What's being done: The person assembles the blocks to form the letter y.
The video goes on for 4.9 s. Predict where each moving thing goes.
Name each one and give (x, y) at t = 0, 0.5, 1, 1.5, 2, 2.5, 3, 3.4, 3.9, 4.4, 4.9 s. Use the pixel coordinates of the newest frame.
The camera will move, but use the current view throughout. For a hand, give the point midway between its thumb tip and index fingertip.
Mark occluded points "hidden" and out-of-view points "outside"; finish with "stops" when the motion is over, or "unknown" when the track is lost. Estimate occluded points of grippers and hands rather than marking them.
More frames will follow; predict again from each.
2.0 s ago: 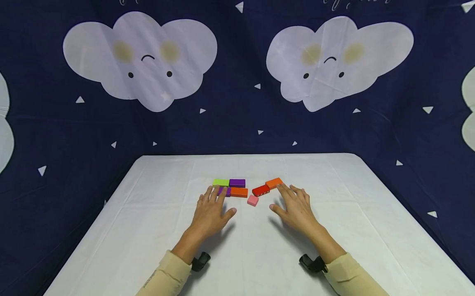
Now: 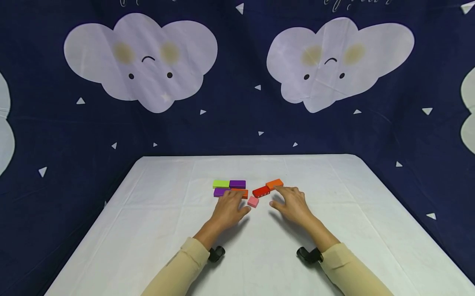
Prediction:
right hand: (272, 195) (269, 194) (268, 192) (266, 190) (265, 189) (264, 188) (264, 190) (264, 192) (266, 194) stops

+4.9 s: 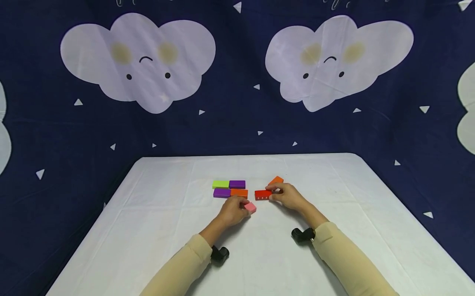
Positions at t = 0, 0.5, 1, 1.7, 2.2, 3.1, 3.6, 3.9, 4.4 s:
small pink square block: (250, 208) (249, 212) (250, 219) (251, 228) stops
red rectangular block: (263, 195) (264, 198) (266, 202) (267, 213) (266, 218) stops
left hand: (250, 209) (250, 214) (249, 222) (251, 230) stops
right hand: (269, 194) (270, 197) (273, 202) (273, 210) (272, 214) (273, 212) (272, 213) (271, 214) (269, 212)

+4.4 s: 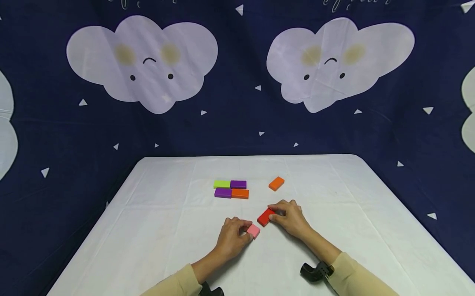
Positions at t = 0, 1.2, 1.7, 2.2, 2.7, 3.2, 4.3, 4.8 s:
left hand: (251, 231) (254, 231) (254, 231) (255, 231) (253, 229) (254, 222) (262, 221) (261, 221)

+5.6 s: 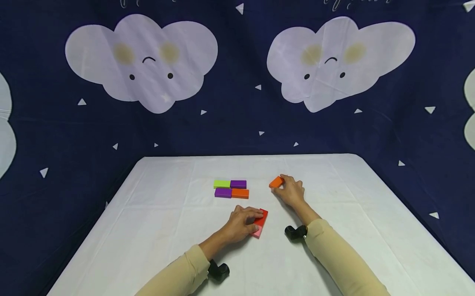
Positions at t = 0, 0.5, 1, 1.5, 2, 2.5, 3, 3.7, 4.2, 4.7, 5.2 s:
orange rectangular block: (276, 183) (277, 183) (274, 187) (271, 194) (269, 198) (269, 198) (269, 198) (270, 198) (268, 201) stops
right hand: (278, 182) (278, 183) (275, 187) (273, 194) (270, 198) (270, 199) (272, 192) (272, 195) (272, 198) stops

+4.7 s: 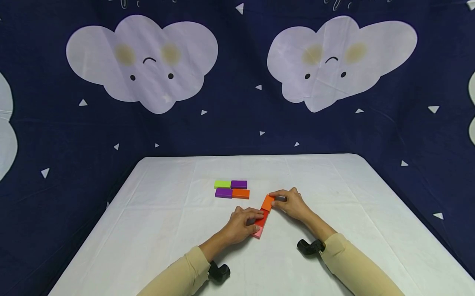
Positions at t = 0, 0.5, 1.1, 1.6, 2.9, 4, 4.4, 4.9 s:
left hand: (262, 223) (262, 223) (262, 223) (262, 222) (239, 206) (221, 189) (223, 190) (222, 192)
right hand: (271, 200) (271, 200) (271, 200) (271, 200) (263, 211) stops

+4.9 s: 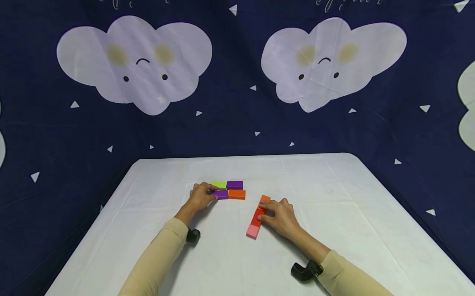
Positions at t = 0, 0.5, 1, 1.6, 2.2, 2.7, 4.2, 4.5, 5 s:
purple rectangular block: (220, 195) (219, 195) (216, 195) (226, 209) (235, 222) (238, 224) stops
left hand: (218, 194) (216, 195) (213, 195) (223, 208) (233, 221) stops

